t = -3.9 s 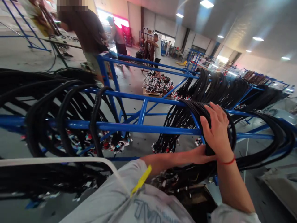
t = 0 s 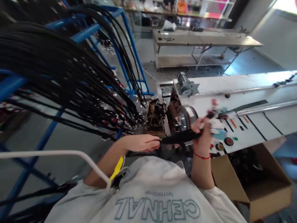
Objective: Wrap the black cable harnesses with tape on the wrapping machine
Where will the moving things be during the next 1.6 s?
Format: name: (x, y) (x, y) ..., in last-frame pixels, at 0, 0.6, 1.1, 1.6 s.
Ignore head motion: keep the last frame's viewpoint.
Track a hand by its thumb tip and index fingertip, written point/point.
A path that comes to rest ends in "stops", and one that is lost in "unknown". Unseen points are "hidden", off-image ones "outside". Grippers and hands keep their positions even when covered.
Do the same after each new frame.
single black cable harness: (177, 138) (164, 124) (176, 120) (174, 123)
left hand: (160, 147)/(154, 151) (158, 125)/(157, 130) (176, 118)/(174, 119) (174, 118)/(171, 122)
right hand: (203, 122)/(194, 124) (186, 113)/(181, 114) (174, 126)/(176, 125) (176, 128)/(177, 127)

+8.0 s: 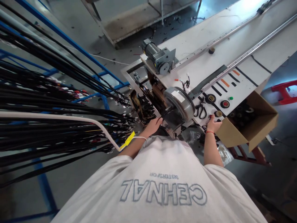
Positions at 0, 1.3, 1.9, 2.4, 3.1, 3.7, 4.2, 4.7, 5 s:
single black cable harness: (163, 117) (160, 123) (162, 117) (162, 115) (164, 118) (158, 121) (159, 118) (166, 112) (164, 117)
left hand: (162, 119)/(161, 125) (155, 128)/(154, 132) (163, 118)/(162, 119) (159, 112)/(160, 111) (176, 124)/(174, 126) (154, 129)/(152, 129) (156, 123)/(155, 122) (167, 112)/(164, 116) (165, 125)/(161, 127)

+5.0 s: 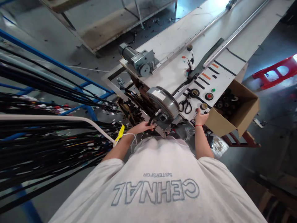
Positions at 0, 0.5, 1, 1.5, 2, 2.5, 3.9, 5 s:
single black cable harness: (152, 118) (146, 122) (149, 120) (148, 121) (151, 117) (154, 114) (154, 110) (157, 114)
black scissors: (186, 104) (186, 104) (186, 104) (186, 104) (186, 104) hidden (181, 116) (185, 112)
left hand: (155, 126)/(152, 128) (143, 131)/(143, 133) (154, 130)/(150, 132) (145, 130)/(144, 131) (148, 117)/(150, 118) (155, 108)/(157, 113) (156, 110)/(149, 115) (158, 109)/(161, 116)
right hand: (199, 108)/(207, 112) (199, 109)/(207, 112) (202, 109)/(207, 112) (199, 109)/(207, 112) (195, 102)/(204, 99) unknown

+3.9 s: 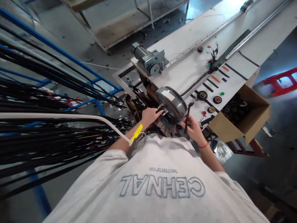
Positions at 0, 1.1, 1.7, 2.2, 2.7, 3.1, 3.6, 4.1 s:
single black cable harness: (161, 110) (163, 114) (158, 114) (156, 112) (159, 110) (158, 112) (157, 117) (154, 122)
black scissors: (187, 118) (192, 113) stops
left hand: (162, 110)/(156, 114) (165, 110)/(168, 116) (159, 117)/(158, 115) (155, 113)/(155, 116) (156, 114)/(155, 117) (156, 114)/(156, 118) (158, 122)/(158, 122) (152, 129)/(151, 131)
right hand: (183, 123)/(183, 121) (195, 111)/(197, 108) (207, 105)/(204, 102) (161, 113)/(161, 112) (161, 113)/(163, 110) (164, 112)/(161, 111) (158, 113)/(157, 108) unknown

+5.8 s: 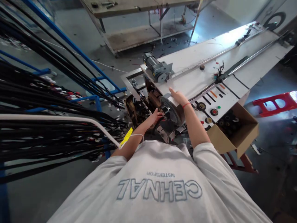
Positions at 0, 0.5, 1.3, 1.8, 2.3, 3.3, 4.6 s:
single black cable harness: (161, 113) (163, 120) (159, 108) (160, 106) (158, 106) (167, 118) (163, 122)
black scissors: hidden hidden (191, 124) (173, 139) (162, 120) (192, 120) (192, 120)
left hand: (159, 108)/(164, 116) (172, 123)/(171, 128) (161, 108)/(159, 106) (159, 108)/(158, 98) (159, 107)/(160, 95) (170, 120)/(165, 124) (164, 126)/(160, 130)
right hand: (167, 89)/(172, 98) (186, 103)/(182, 110) (187, 129)/(189, 129) (170, 125)/(167, 140) (162, 111)/(156, 123) (213, 110)/(216, 110) (209, 109)/(210, 106)

